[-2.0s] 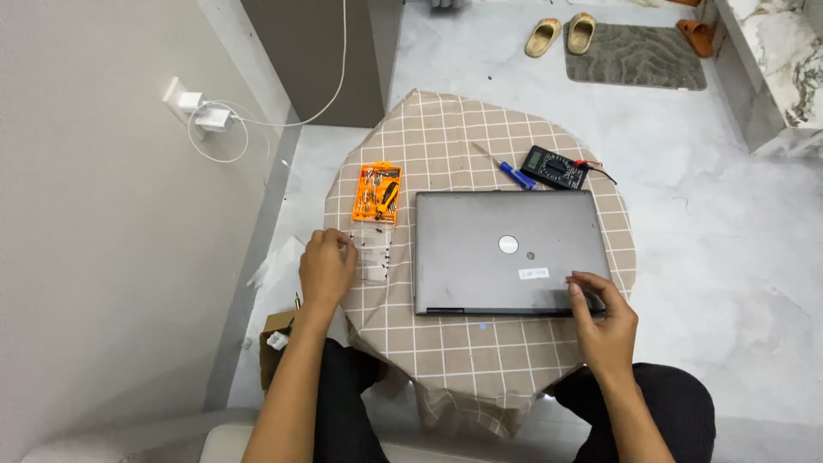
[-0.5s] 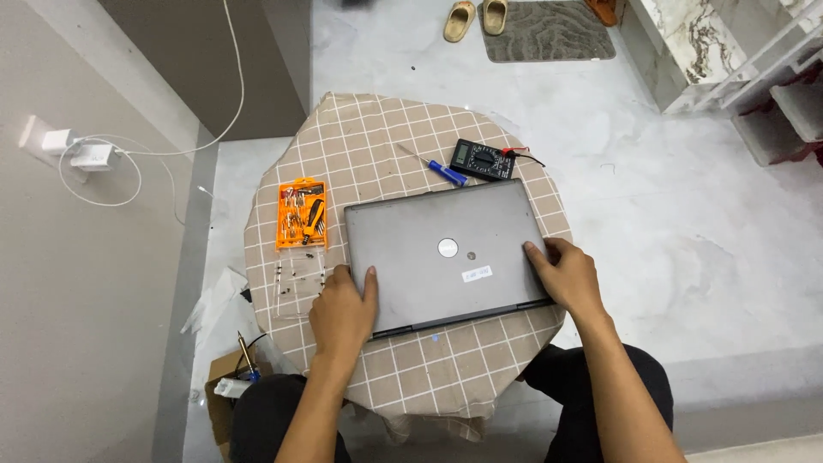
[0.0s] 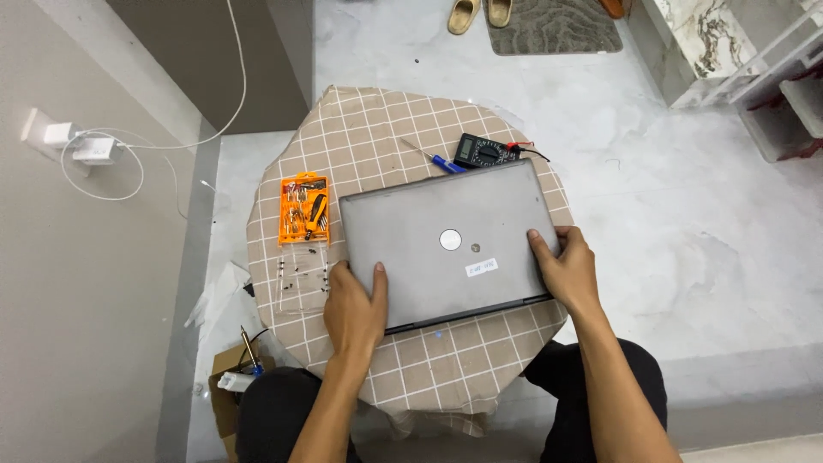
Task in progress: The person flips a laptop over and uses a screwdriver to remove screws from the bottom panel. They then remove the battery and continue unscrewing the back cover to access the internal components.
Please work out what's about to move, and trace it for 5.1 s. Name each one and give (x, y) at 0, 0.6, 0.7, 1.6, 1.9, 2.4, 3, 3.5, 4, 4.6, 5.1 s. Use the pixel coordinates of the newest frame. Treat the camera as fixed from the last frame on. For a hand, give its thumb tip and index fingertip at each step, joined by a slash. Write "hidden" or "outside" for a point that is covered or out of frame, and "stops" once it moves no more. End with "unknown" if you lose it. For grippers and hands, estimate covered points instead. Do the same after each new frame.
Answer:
gray Dell laptop: (450, 247) (466, 223) (462, 224) (496, 279) (473, 288) (467, 276) (457, 263) (450, 266) (446, 263) stops
small gray memory cover with label: hidden hidden hidden (496, 254) (486, 266) (482, 271) (470, 261) (463, 261) stops
left hand: (381, 268)/(350, 265) (380, 268)/(340, 227) (376, 269)/(334, 222) (344, 279)/(343, 270) (350, 273)/(334, 274) (329, 290)/(317, 225) (358, 267)/(337, 236) (384, 264)/(339, 233) (380, 266)/(342, 232) (383, 271)/(344, 236) (378, 267)/(350, 226)
right hand: (532, 233)/(551, 233) (563, 229)/(566, 219) (561, 227)/(561, 220) (596, 257)/(590, 230) (565, 262)/(570, 243) (580, 262)/(575, 241) (586, 244)/(585, 213) (523, 256)/(541, 228) (522, 256)/(540, 224) (521, 259)/(538, 225) (520, 261)/(533, 226)

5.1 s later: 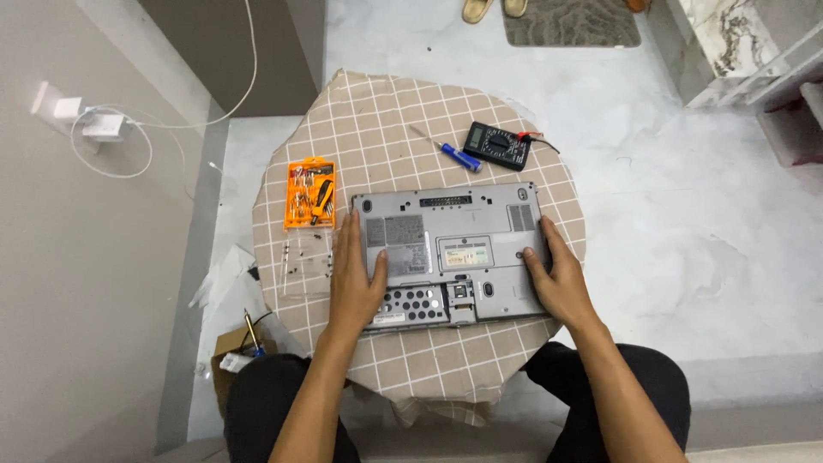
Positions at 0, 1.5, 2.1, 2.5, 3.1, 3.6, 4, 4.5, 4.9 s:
blue-handled screwdriver: (454, 153) (555, 220) (501, 196) (477, 198) (481, 207) (476, 224) (478, 227) (480, 226) (475, 221)
left hand: (384, 253)/(357, 210) (417, 235)/(426, 211) (480, 229)/(487, 217) (472, 229)/(480, 226) (471, 230)/(477, 233) (473, 235)/(478, 231) (468, 240)/(480, 228) (478, 237)/(481, 227) (483, 236)/(490, 195)
right hand: (527, 253)/(543, 218) (550, 223)/(573, 216) (490, 201)/(500, 181) (469, 205)/(476, 183) (468, 213)/(478, 196) (475, 207)/(484, 212) (508, 213)/(487, 226) (491, 215)/(507, 207) (504, 222)/(489, 225)

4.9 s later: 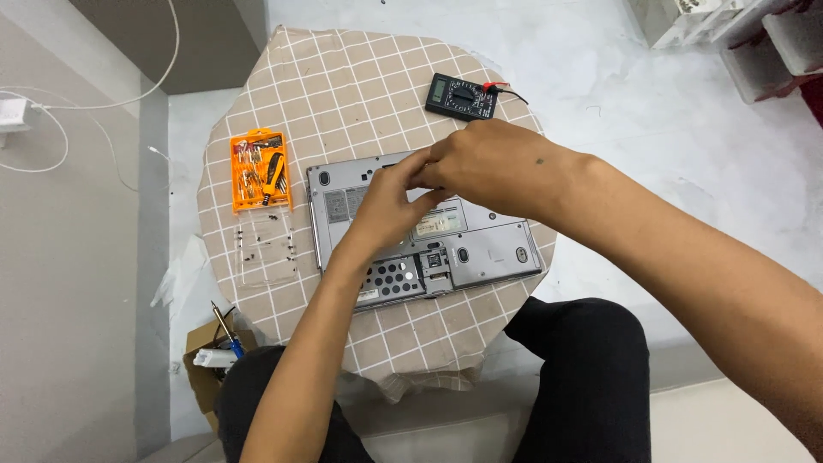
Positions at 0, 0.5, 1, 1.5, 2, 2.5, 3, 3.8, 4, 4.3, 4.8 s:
blue-handled screwdriver: (439, 183) (432, 178) (447, 173) (445, 187) (449, 185) (450, 176) (452, 174) (294, 154) (299, 192) (193, 203) (174, 202)
small gray memory cover with label: (437, 221) (437, 221) (437, 221) (437, 221) (437, 221) (437, 221) (437, 221) (433, 212) (407, 214) (280, 214) (222, 240)
left hand: (448, 197)/(452, 151) (451, 191)/(438, 166) (460, 199)/(443, 141) (468, 200)/(451, 157) (467, 201)/(455, 148) (465, 197)/(450, 163) (458, 199)/(450, 179) (323, 169)/(322, 160) (337, 196)/(324, 192) (253, 205)/(227, 205) (210, 216)/(186, 211)
right hand: (468, 180)/(452, 185) (426, 197)/(455, 167) (436, 195)/(446, 161) (451, 179)/(462, 166) (459, 185)/(453, 179) (453, 185)/(453, 163) (445, 188)/(447, 157) (444, 211)/(443, 193) (423, 213)/(426, 198) (374, 224)/(372, 207) (412, 198)/(411, 186)

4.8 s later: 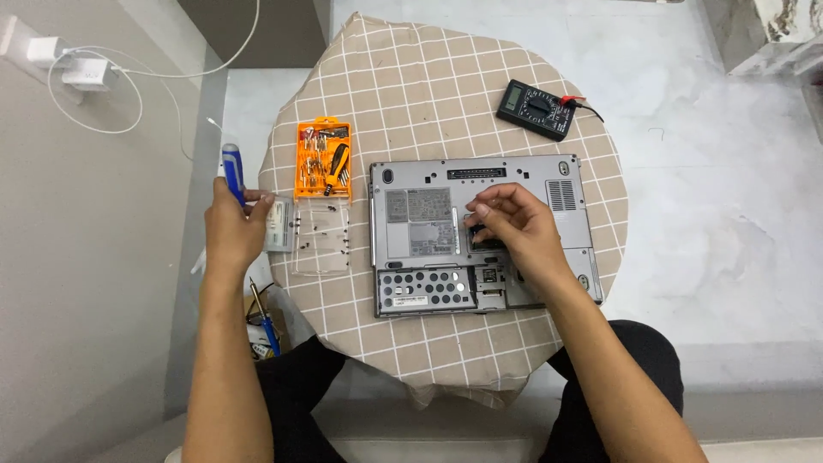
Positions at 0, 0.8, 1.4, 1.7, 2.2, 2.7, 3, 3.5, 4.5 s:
blue-handled screwdriver: (235, 181) (259, 151) (327, 119) (352, 114) (359, 121) (362, 132) (363, 138) hidden hidden
left hand: (267, 200)/(245, 192) (275, 150)/(277, 152) (347, 123)/(336, 108) (365, 120)/(366, 112) (363, 134)/(371, 127) (369, 138)/(368, 147) (373, 145)/(376, 128) (383, 144)/(378, 134) (388, 144)/(368, 106)

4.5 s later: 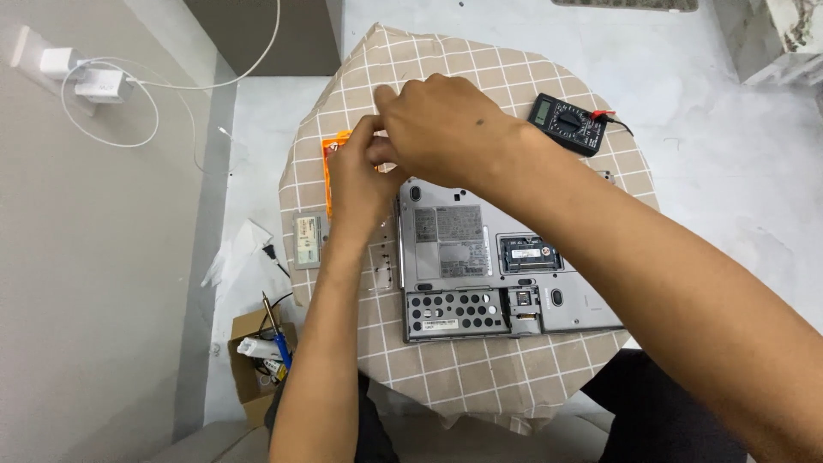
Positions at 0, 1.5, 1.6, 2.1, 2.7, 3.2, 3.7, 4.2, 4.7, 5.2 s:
blue-handled screwdriver: hidden hidden hidden hidden (388, 137) (395, 133) (394, 139) (404, 143) (404, 140) (385, 138)
left hand: (419, 164)/(400, 125) (404, 171)/(401, 172) (403, 172)/(395, 174) (404, 169)/(393, 174) (403, 163)/(385, 160) (415, 160)/(389, 137) (415, 162)/(386, 137) (416, 163)/(401, 134) (421, 163)/(405, 156) (409, 153)/(403, 149)
right hand: (405, 151)/(404, 129) (412, 149)/(407, 148) (409, 154)/(403, 154) (414, 160)/(386, 139) (385, 150)/(404, 138) (393, 146)/(398, 130) (410, 136)/(411, 134) (434, 130)/(402, 145) (409, 157)/(411, 130) (412, 173)/(401, 111)

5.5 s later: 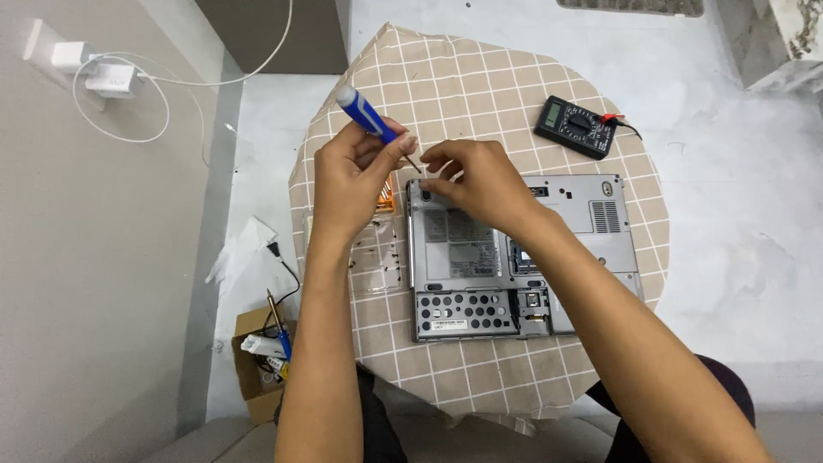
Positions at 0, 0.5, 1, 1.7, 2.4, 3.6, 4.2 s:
blue-handled screwdriver: (377, 126) (346, 122) (334, 134) (678, 126) (693, 124) (695, 136) (702, 134)
left hand: (411, 137)/(403, 128) (386, 138)/(380, 131) (370, 151)/(366, 146) (664, 149)/(679, 128) (689, 144)/(686, 143) (661, 163)/(671, 162) (686, 157)/(677, 123)
right hand: (428, 185)/(425, 160) (401, 185)/(399, 179) (397, 208)/(397, 196) (674, 131)/(681, 112) (701, 124)/(706, 104) (725, 124)/(723, 104) (727, 122)/(733, 103)

